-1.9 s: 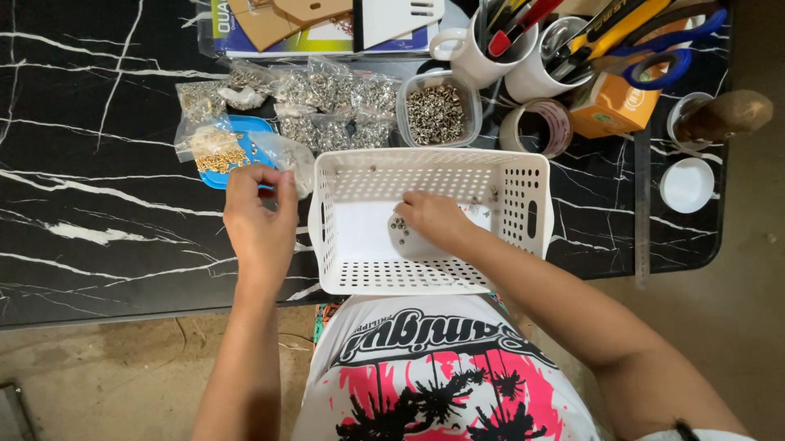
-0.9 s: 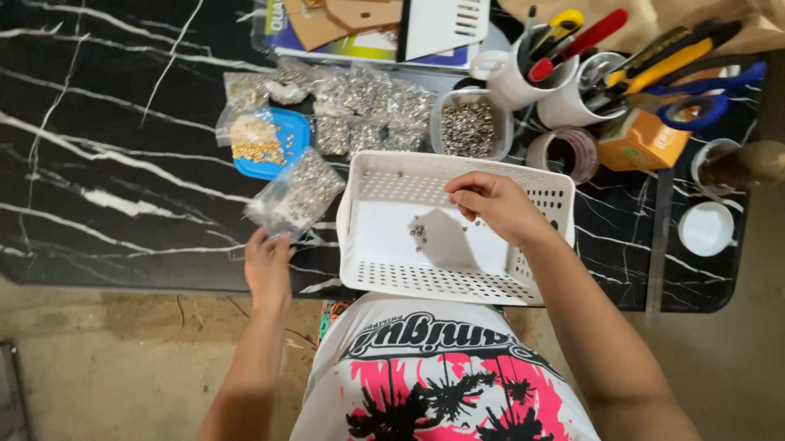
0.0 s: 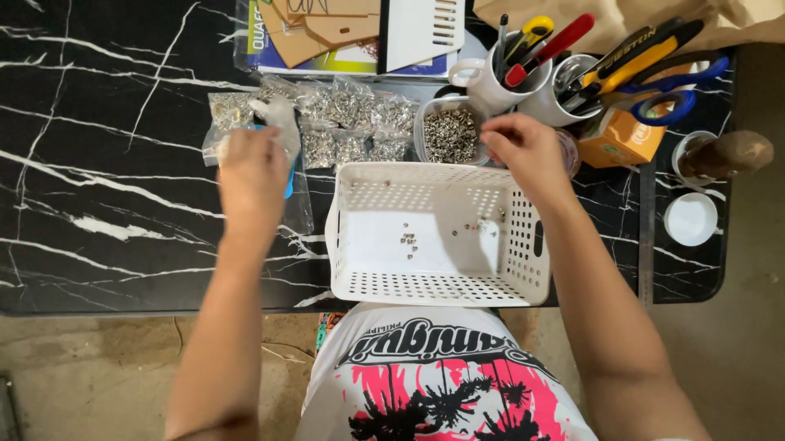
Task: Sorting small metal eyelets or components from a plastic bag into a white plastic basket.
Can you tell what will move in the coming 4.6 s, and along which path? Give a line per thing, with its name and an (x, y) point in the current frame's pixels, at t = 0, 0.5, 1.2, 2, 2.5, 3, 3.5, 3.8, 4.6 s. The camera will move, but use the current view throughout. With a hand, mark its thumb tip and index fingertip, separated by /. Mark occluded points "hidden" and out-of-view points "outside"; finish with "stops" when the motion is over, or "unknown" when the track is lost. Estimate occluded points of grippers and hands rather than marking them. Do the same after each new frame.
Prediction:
clear plastic bag of silver eyelets with white label: (280, 126) (317, 144) (313, 149) (319, 141) (311, 151) (308, 150) (310, 152) (305, 152) (326, 163)
left hand: (275, 145)/(276, 132) (324, 165)/(318, 147) (343, 177)/(349, 164) (331, 173)/(328, 166) (332, 188)/(318, 164) (330, 186)/(323, 178) (324, 186)/(314, 181) (326, 192)/(324, 183) (337, 201)/(323, 189)
right hand: (485, 135)/(484, 128) (475, 126)/(475, 118) (449, 131)/(443, 121) (435, 160)/(423, 149) (336, 178)/(337, 169) (332, 182)/(326, 168) (337, 184)/(327, 170) (348, 186)/(326, 167) (419, 220)/(415, 213)

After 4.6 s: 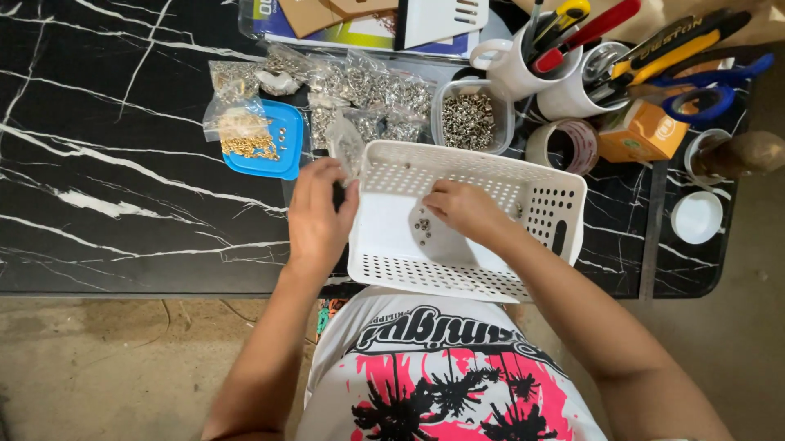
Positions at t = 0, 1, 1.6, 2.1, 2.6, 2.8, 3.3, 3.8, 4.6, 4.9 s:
clear plastic bag of silver eyelets with white label: (345, 143) (339, 145) (323, 146) (341, 142) (340, 143) (339, 145) (341, 145) (343, 143) (338, 141) (336, 139)
left hand: (354, 184)/(340, 171) (334, 167)/(332, 164) (332, 168)/(328, 163) (344, 171)/(338, 167) stops
right hand: (431, 209)/(427, 201) (418, 181)/(413, 184) (351, 167)/(350, 156) (422, 224)/(420, 218) (435, 230)/(424, 218) (430, 226)/(426, 219) (421, 219)/(416, 222) (415, 226)/(414, 219) (365, 169)/(352, 167) (375, 173)/(352, 153)

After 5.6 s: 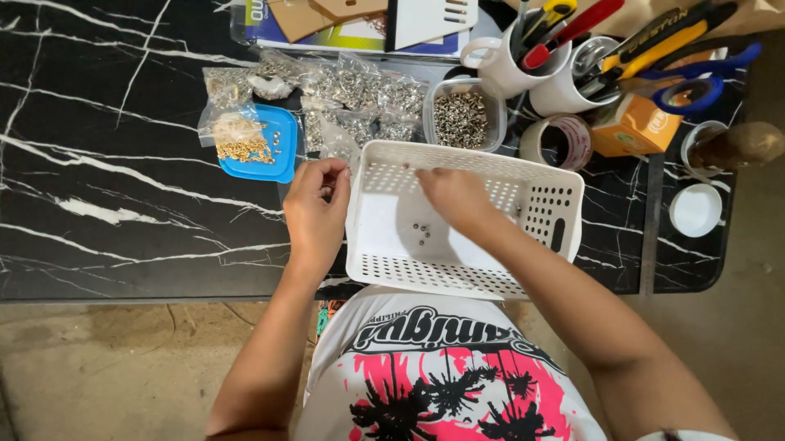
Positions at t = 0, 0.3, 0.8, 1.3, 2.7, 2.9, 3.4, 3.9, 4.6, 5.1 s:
small bunch of silver eyelets: hidden hidden hidden hidden (423, 231) hidden hidden hidden (442, 189) (444, 183)
left hand: (346, 172)/(342, 167) (346, 174)/(342, 167) (344, 174)/(340, 169) (342, 174)/(337, 167) (526, 237)/(541, 245) (505, 256)/(510, 272) (420, 227)/(426, 217) (439, 213)/(442, 212) (432, 184)/(430, 180) (430, 181)/(436, 176)
right hand: (428, 183)/(419, 169) (424, 179)/(416, 163) (418, 178)/(419, 174) (398, 195)/(394, 191) (245, 177)/(258, 153) (276, 181)/(281, 159) (485, 203)/(490, 201) (475, 214)/(473, 210) (490, 209)/(486, 207) (497, 216)/(494, 213)

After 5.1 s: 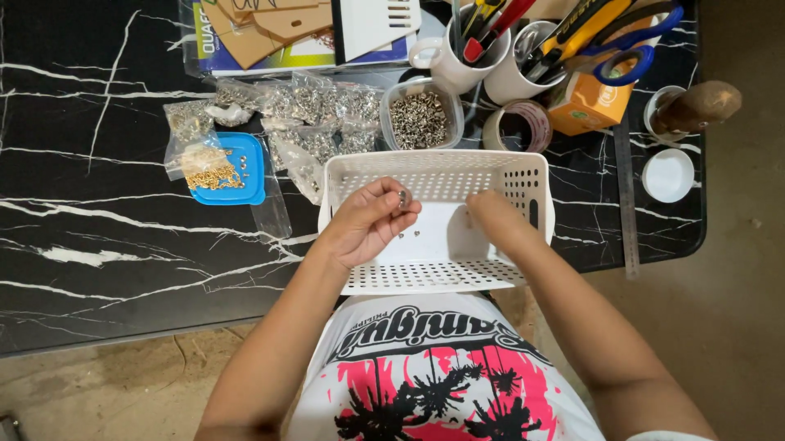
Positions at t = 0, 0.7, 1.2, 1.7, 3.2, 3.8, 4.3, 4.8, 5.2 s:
small bunch of silver eyelets: (404, 198) (397, 197) (388, 192) (393, 189) (380, 206) hidden hidden hidden hidden
left hand: (393, 197)/(399, 191) (388, 193)/(395, 192) (383, 192)/(390, 193) (382, 186)/(392, 191) (367, 174)/(376, 178) (379, 184)/(380, 180) (380, 184)/(380, 183) (376, 183)/(378, 184) (385, 184)/(387, 185)
right hand: (473, 218)/(470, 214) (456, 123)/(451, 120) (454, 102)/(445, 102) (414, 164)/(408, 158) (387, 206)/(382, 190) (440, 104)/(439, 95) (488, 198)/(485, 189) (495, 222)/(487, 217) (441, 180)/(437, 171)

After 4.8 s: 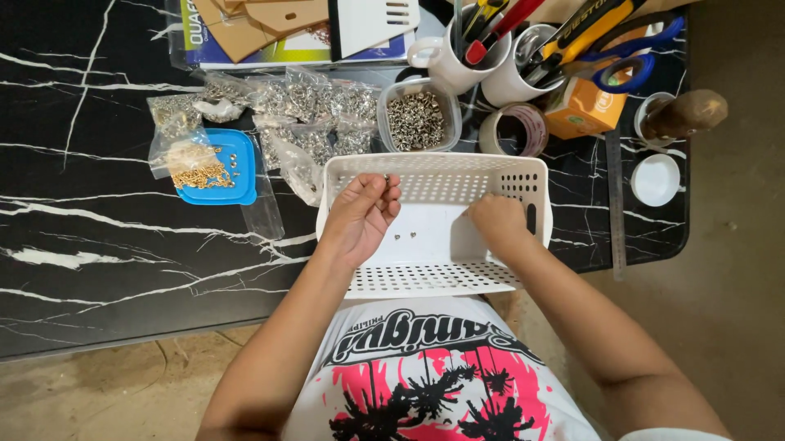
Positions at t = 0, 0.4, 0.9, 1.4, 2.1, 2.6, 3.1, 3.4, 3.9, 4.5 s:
left hand: (376, 181)/(379, 182) (385, 182)/(387, 183) (382, 182)/(387, 182) (390, 187)/(395, 183) (380, 177)/(387, 179) (382, 176)/(388, 180) (388, 178)/(397, 174) (392, 181)/(401, 177) (399, 188)/(402, 179) (378, 176)/(386, 172)
right hand: (492, 221)/(484, 215) (442, 179)/(438, 170) (430, 175)/(425, 166) (427, 177)/(423, 168) (460, 169)/(456, 172) (493, 216)/(490, 201) (438, 210)/(430, 210) (423, 202)/(414, 202) (421, 191)/(408, 191) (426, 181)/(414, 176)

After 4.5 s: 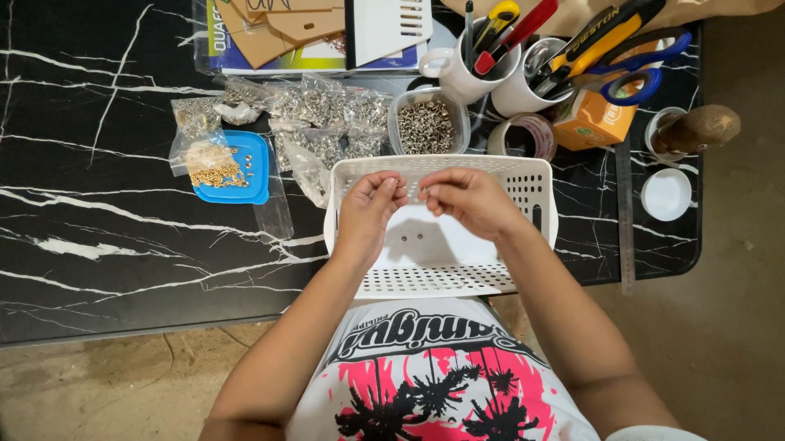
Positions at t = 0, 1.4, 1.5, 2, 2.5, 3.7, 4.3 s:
left hand: (390, 181)/(397, 177) (359, 192)/(354, 183) (337, 189)/(331, 181) (300, 180)/(300, 164) (287, 176)/(284, 163) (417, 246)/(422, 242) (429, 243)/(439, 234)
right hand: (437, 187)/(424, 182) (375, 182)/(366, 173) (366, 177)/(359, 168) (317, 192)/(309, 181) (297, 187)/(294, 175) (502, 212)/(498, 206) (476, 219)/(475, 213)

